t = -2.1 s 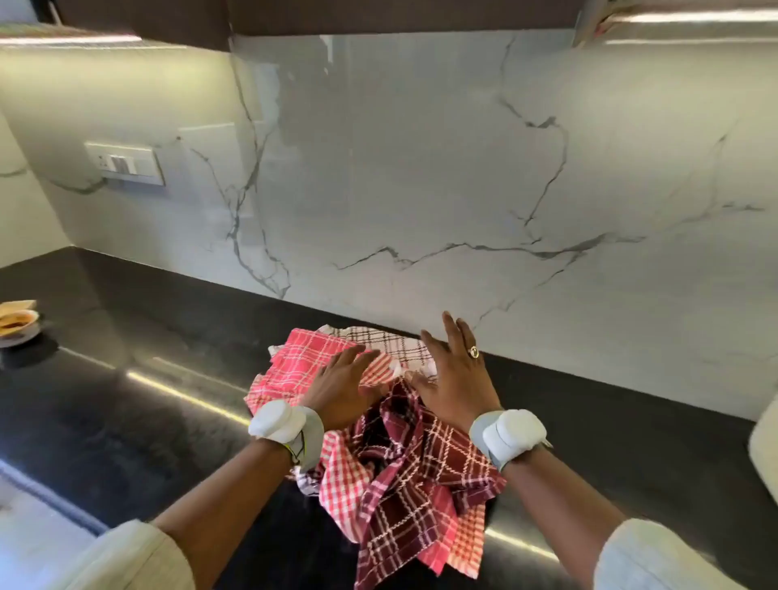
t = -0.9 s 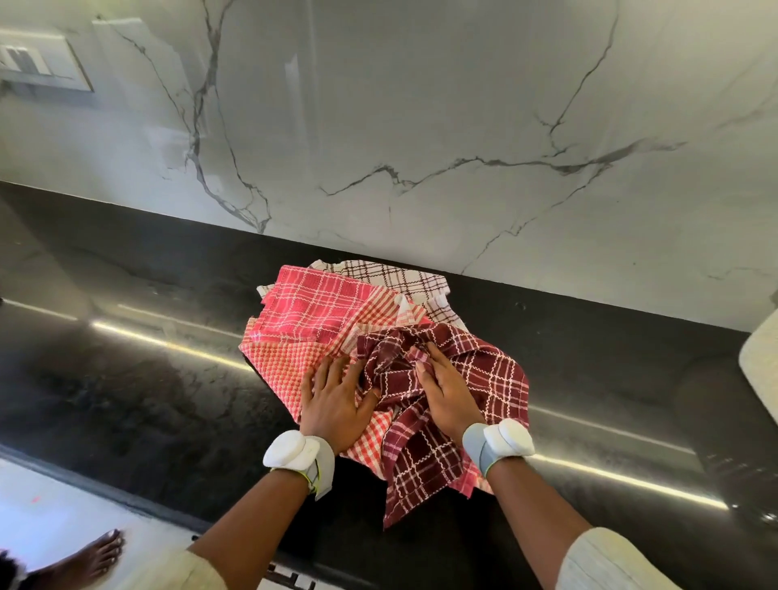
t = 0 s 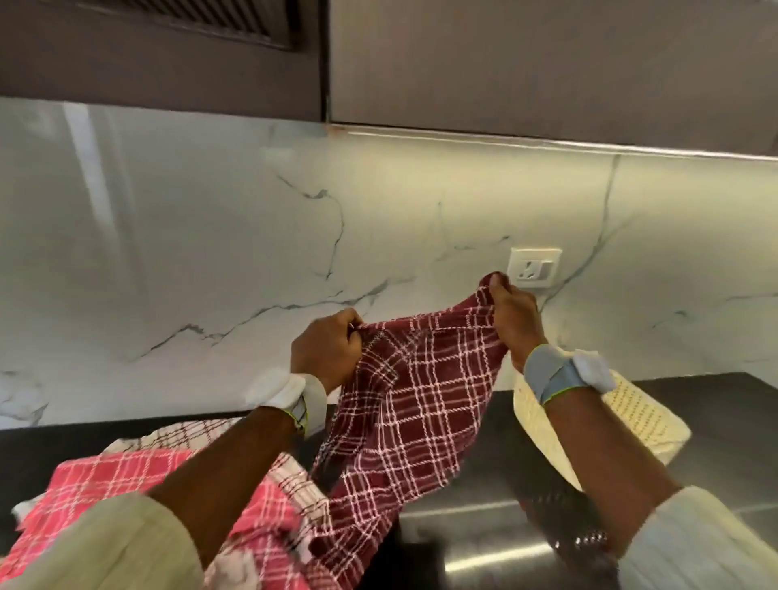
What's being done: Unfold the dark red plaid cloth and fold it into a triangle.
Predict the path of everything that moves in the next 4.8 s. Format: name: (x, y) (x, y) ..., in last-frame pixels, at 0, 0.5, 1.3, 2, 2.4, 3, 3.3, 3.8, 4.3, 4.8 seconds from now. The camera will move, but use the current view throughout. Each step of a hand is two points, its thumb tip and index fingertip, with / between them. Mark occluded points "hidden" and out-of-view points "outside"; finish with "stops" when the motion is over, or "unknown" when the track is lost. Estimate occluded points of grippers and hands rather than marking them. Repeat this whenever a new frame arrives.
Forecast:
dark red plaid cloth: (413, 408) (502, 350) (491, 469) (456, 533) (455, 577) outside (468, 578) (479, 543) (490, 560) (495, 538)
left hand: (362, 323)/(367, 318) (439, 262)/(449, 256) (419, 471)/(380, 468) (371, 523)/(354, 496) (419, 571)/(392, 527) (396, 526)/(363, 489) (424, 502)/(392, 463) (424, 444)/(423, 444) (438, 409)/(430, 408) (476, 437)/(466, 423)
right hand: (496, 277)/(483, 297) (580, 262)/(577, 267) (463, 519)/(468, 479) (452, 545)/(470, 561) (469, 573)/(495, 546) (504, 514)/(523, 500) (461, 480)/(472, 456) (463, 496)/(467, 460) (469, 496)/(471, 473) (481, 463)/(491, 442)

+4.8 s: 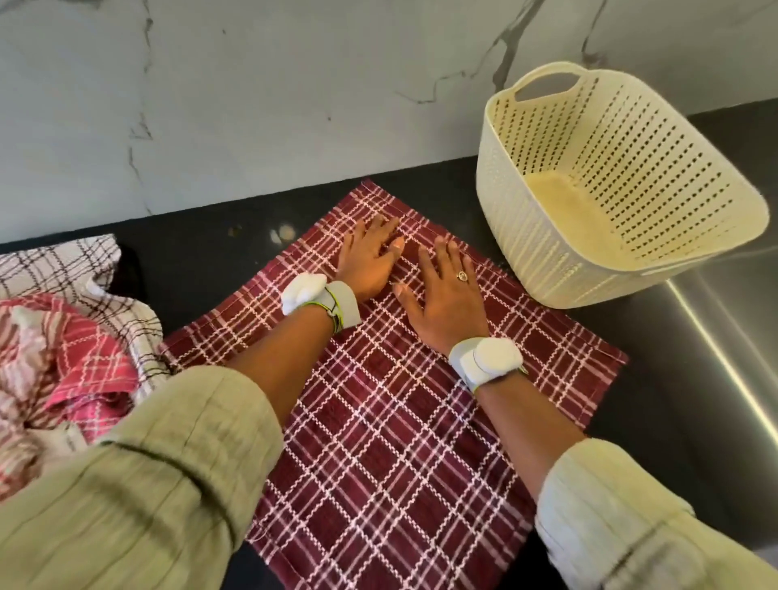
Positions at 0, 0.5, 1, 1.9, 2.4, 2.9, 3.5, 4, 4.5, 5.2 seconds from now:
dark red plaid cloth: (389, 389) (389, 389) (389, 389) (389, 389) (389, 389) (389, 389) (389, 389) (390, 400) (403, 418) (433, 559)
left hand: (402, 243)/(395, 220) (428, 261)/(408, 223) (323, 286)/(301, 249) (240, 353)/(228, 323) (256, 359)/(230, 326) (282, 384)/(271, 340) (310, 366)/(290, 320) (310, 367)/(289, 323) (390, 556)/(366, 457) outside
right hand: (398, 284)/(424, 247) (492, 358)/(530, 311) (355, 297)/(352, 271) (258, 384)/(264, 335) (292, 516)/(336, 434) (336, 519)/(370, 454) (368, 384)/(409, 331) (508, 375)/(553, 330) (442, 555)/(458, 451) outside/(503, 559)

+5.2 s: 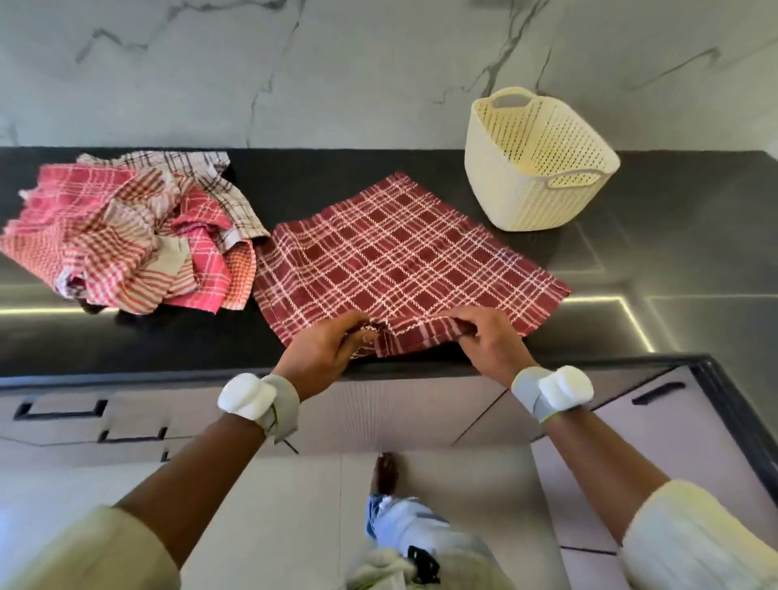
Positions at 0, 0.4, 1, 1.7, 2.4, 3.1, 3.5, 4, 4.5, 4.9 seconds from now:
dark red plaid cloth: (401, 274) (402, 245) (402, 237) (402, 231) (415, 220) (415, 220) (421, 216) (403, 186) (360, 187) (369, 192)
left hand: (374, 316)/(374, 314) (393, 200)/(384, 212) (379, 180)/(367, 196) (395, 168)/(381, 183) (415, 229)/(408, 203) (470, 236)/(468, 212) (471, 231)/(468, 209) (373, 199)/(379, 202) (317, 211)/(292, 207) (295, 206)/(247, 200)
right hand: (455, 326)/(440, 305) (443, 208)/(447, 220) (438, 186)/(440, 196) (420, 168)/(431, 180) (442, 233)/(462, 214) (497, 253)/(524, 234) (539, 262)/(565, 249) (452, 208)/(439, 196) (348, 206)/(342, 197) (356, 228)/(366, 202)

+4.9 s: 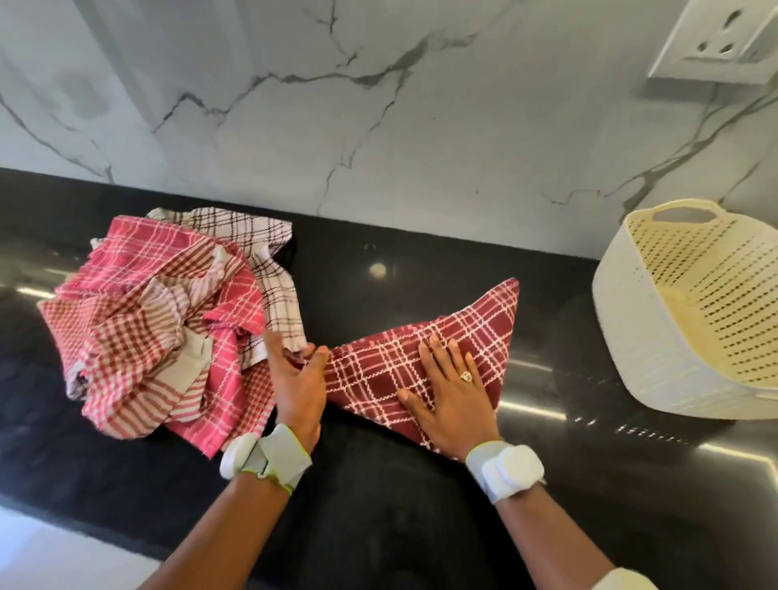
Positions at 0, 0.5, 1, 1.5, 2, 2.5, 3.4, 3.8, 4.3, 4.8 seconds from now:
dark red plaid cloth: (425, 371) (451, 357) (476, 325) (476, 325) (486, 337) (508, 342) (462, 338) (462, 336) (462, 348) (467, 370)
left hand: (331, 344)/(279, 322) (433, 357)/(428, 319) (460, 380)/(434, 315) (448, 365)/(439, 322) (455, 374)/(447, 347) (418, 374)/(414, 345) (405, 361)/(405, 348) (464, 338)/(471, 336) (474, 340)/(476, 309) (476, 378)/(460, 347)
right hand: (404, 387)/(427, 339) (443, 364)/(449, 335) (506, 338)/(538, 309) (496, 351)/(505, 323) (518, 354)/(534, 341) (544, 338)/(538, 296) (460, 379)/(470, 348) (470, 356)/(481, 317) (499, 386)/(530, 347) (523, 369)/(542, 351)

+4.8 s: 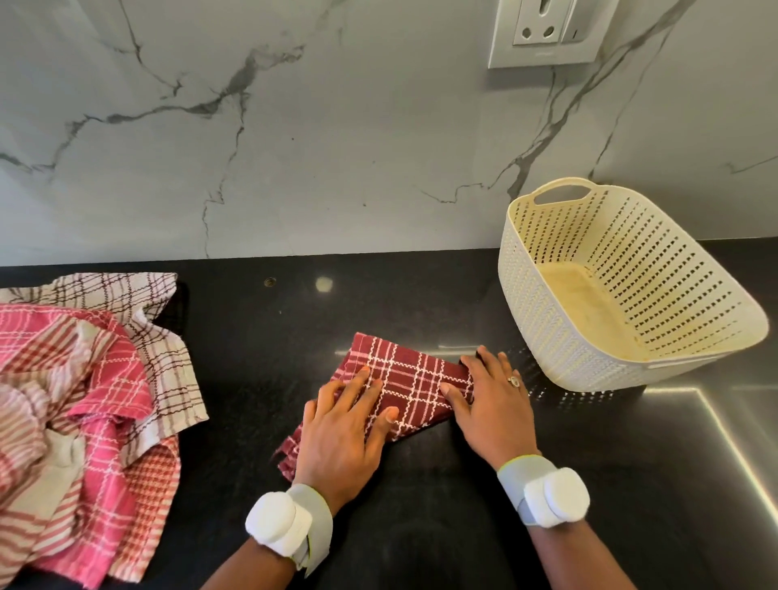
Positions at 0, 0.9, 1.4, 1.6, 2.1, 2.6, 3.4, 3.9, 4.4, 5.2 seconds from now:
dark red plaid cloth: (389, 395) (399, 393) (411, 379) (413, 357) (403, 353) (410, 359) (410, 359) (426, 339) (483, 298) (485, 270)
left hand: (389, 409)/(377, 373) (389, 394)/(382, 351) (379, 425)/(397, 391) (405, 425)/(410, 375) (416, 413)/(408, 372) (370, 385)/(397, 347) (394, 368)/(386, 352) (413, 341)/(407, 320) (458, 298)/(455, 275) (459, 278)/(464, 254)
right hand: (445, 381)/(463, 355) (431, 390)/(451, 351) (454, 324)/(445, 303) (428, 302)/(421, 270) (427, 401)/(415, 360) (448, 383)/(429, 368) (440, 366)/(461, 343) (422, 355)/(430, 299) (497, 291)/(512, 275) (502, 252)/(509, 247)

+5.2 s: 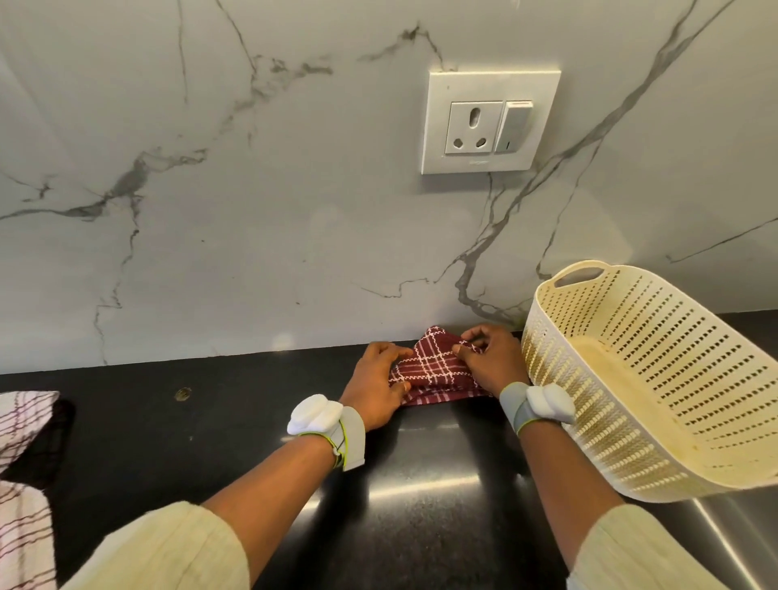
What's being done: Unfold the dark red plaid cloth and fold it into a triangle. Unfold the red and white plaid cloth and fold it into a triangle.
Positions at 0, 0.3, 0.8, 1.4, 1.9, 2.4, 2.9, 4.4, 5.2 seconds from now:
dark red plaid cloth: (438, 370) (451, 368) (456, 373) stops
red and white checked cloth: outside outside outside outside outside hidden hidden (8, 522) outside
left hand: (409, 383)/(413, 352) (423, 386)/(437, 360) (420, 417)/(423, 371) outside/(167, 589) outside unknown
right hand: (454, 348)/(461, 342) (472, 359)/(469, 343) (442, 394)/(456, 345) outside/(170, 586) outside outside unknown

